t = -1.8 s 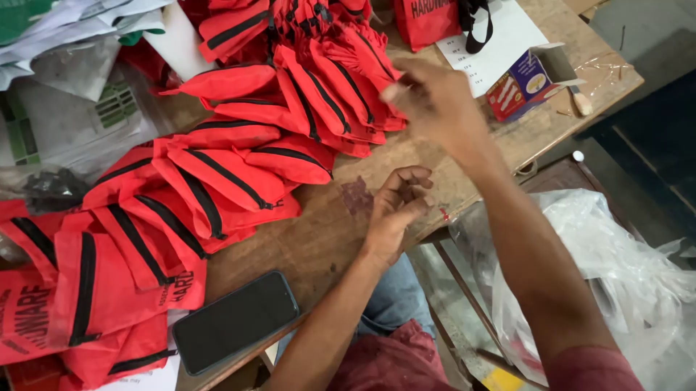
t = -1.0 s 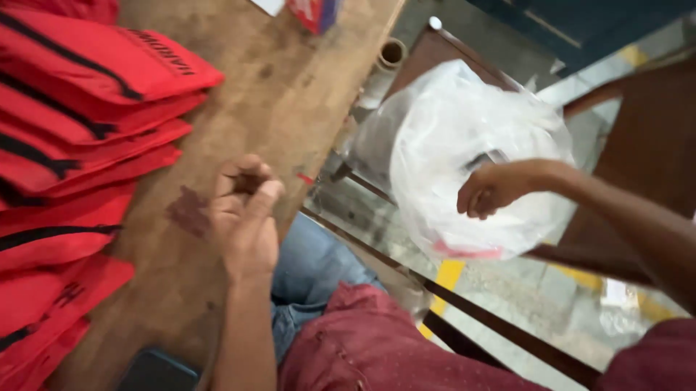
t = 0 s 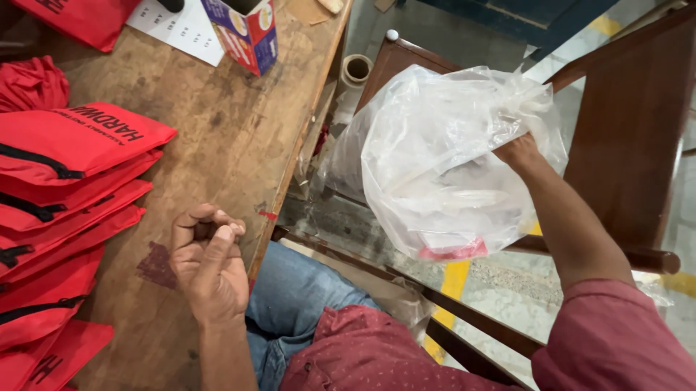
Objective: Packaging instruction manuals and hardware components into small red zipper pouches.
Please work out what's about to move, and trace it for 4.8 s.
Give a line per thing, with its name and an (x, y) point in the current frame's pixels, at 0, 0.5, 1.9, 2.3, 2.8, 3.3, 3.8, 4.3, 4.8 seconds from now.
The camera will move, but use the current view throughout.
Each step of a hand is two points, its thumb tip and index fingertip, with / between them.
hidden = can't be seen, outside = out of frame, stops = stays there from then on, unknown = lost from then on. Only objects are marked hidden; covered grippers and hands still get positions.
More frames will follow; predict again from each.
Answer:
clear plastic packet with instruction sheet: hidden hidden (472, 188) (372, 250) (348, 268) (351, 262) (357, 263) hidden hidden
clear plastic packet with instruction sheet: hidden hidden hidden hidden hidden (512, 182) (467, 221) (360, 265) (363, 263)
left hand: (227, 232)/(207, 210) (233, 233)/(213, 211) (382, 296)/(383, 266) (369, 256)/(378, 239) (333, 271)/(337, 249) (333, 269)/(343, 250) (330, 268)/(346, 250) (345, 271)/(355, 254) (349, 284)/(349, 260)
right hand: (478, 127)/(482, 108) (477, 129)/(485, 115) (516, 173)/(506, 167) (413, 307)/(409, 298) (470, 185)/(463, 181) (496, 162)/(487, 155) (407, 189)/(410, 212) (356, 223)/(365, 210) (388, 233)/(375, 229)

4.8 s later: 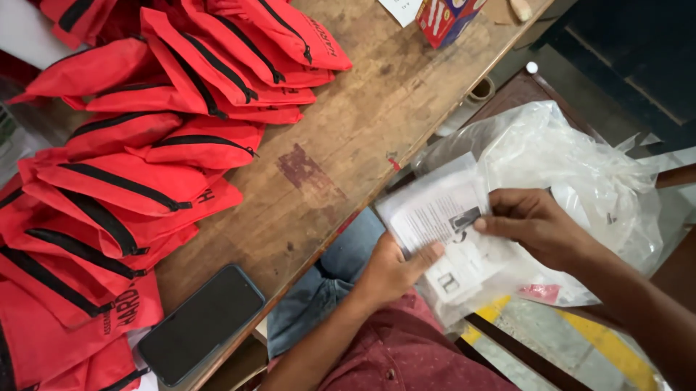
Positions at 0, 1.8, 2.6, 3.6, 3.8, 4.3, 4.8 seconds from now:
red zipper pouch printed HARDWARE: hidden hidden outside (436, 86) (436, 86) (436, 65) (440, 63)
clear plastic packet with instruction sheet: (451, 239) (371, 215) (377, 214) (472, 214) (479, 212) (497, 159) (456, 149)
left hand: (439, 247)/(444, 229) (343, 229)/(340, 199) (350, 219)/(336, 195) (458, 209)/(469, 182) (471, 204)/(483, 181) (442, 117)/(436, 112) (446, 103)/(436, 106)

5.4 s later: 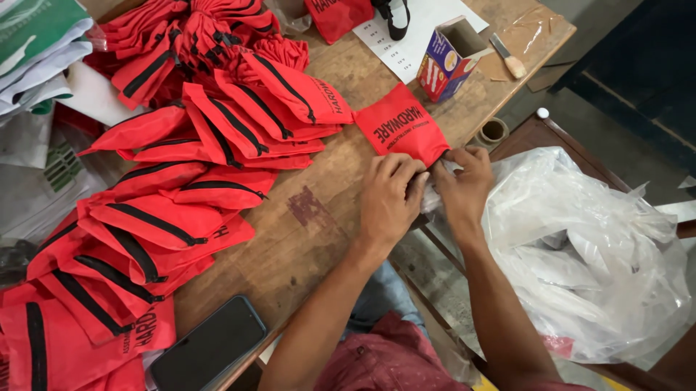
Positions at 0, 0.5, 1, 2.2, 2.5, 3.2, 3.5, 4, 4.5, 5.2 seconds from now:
red zipper pouch printed HARDWARE: (401, 127) (402, 127) (390, 129) (392, 135) (389, 134) (383, 138) stops
left hand: (425, 174)/(422, 167) (420, 174)/(418, 168) (410, 172)/(407, 166) (374, 177)/(368, 162) (369, 178)/(359, 160) (369, 178)/(349, 161) (372, 181)/(353, 161) (370, 178)/(361, 162) (383, 195)/(386, 174) (376, 185)/(369, 181)
right hand: (438, 163)/(445, 155) (437, 188)/(449, 175) (418, 174)/(423, 166) (383, 195)/(380, 168) (382, 188)/(382, 163) (404, 183)/(411, 171) (396, 185)/(400, 167) (401, 182)/(410, 178) (402, 197)/(403, 174) (399, 200)/(394, 175)

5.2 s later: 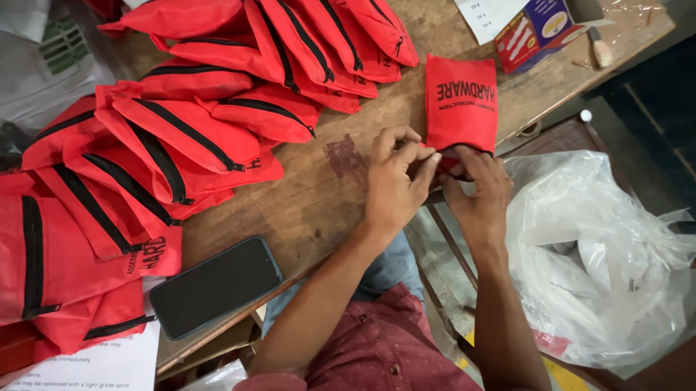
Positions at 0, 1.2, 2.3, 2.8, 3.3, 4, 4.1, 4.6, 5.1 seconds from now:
red zipper pouch printed HARDWARE: (461, 109) (448, 113) (438, 109) (438, 112) (444, 105) (444, 111) (443, 112) (438, 115) (528, 10)
left hand: (437, 156)/(430, 150) (411, 149)/(406, 152) (395, 139)/(390, 141) (400, 141)/(392, 146) (408, 147)/(401, 147) (400, 146)/(380, 128) (398, 147)/(379, 130) (396, 143)/(392, 134) (395, 141)/(397, 124)
right hand: (448, 178)/(454, 150) (474, 163)/(468, 161) (555, 208)/(550, 202) (529, 187)/(547, 167) (415, 165)/(417, 140) (501, 159)/(495, 162) (501, 166)/(497, 170) (479, 185)/(510, 138) (540, 48)/(549, 42)

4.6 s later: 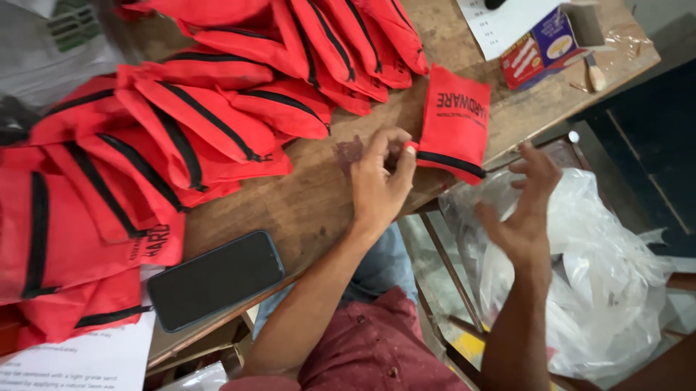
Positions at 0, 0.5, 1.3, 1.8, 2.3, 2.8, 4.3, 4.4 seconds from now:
red zipper pouch printed HARDWARE: (455, 123) (558, 30) outside hidden hidden hidden hidden hidden
left hand: (411, 146)/(407, 138) (411, 144)/(414, 128) (436, 170)/(437, 162) (437, 169)/(439, 162) (442, 171)/(444, 162) (448, 176)/(448, 169) stops
right hand: (489, 194)/(523, 151) (566, 67)/(574, 62) outside unknown

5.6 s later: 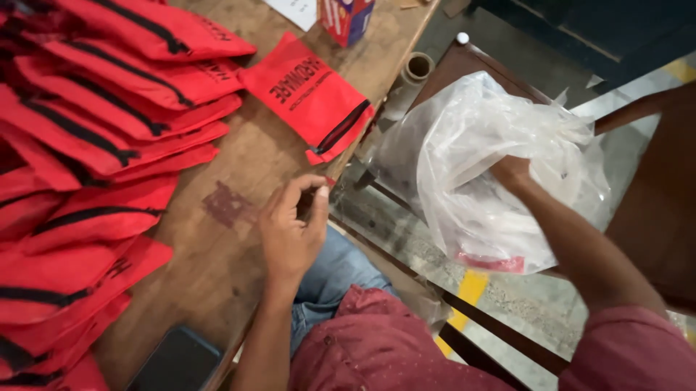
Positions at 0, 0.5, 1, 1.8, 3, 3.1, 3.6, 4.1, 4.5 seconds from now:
clear plastic packet with instruction sheet: hidden (571, 190) (441, 135) (353, 229) (356, 227) (364, 229) (375, 264) (358, 222) (367, 233)
left hand: (321, 187)/(318, 180) (325, 194)/(322, 183) (366, 247)/(375, 230) (331, 244)/(353, 222) (320, 258)/(308, 218) (317, 259)/(301, 219) (330, 264)/(337, 246) (332, 253)/(338, 233) (329, 258)/(339, 240)
right hand: (476, 146)/(482, 127) (562, 192)/(563, 182) (453, 158)/(438, 144) (358, 215)/(357, 139) (384, 242)/(370, 230) (388, 241)/(374, 229) (387, 245)/(362, 233) (380, 216)/(365, 197) (383, 220)/(369, 212)

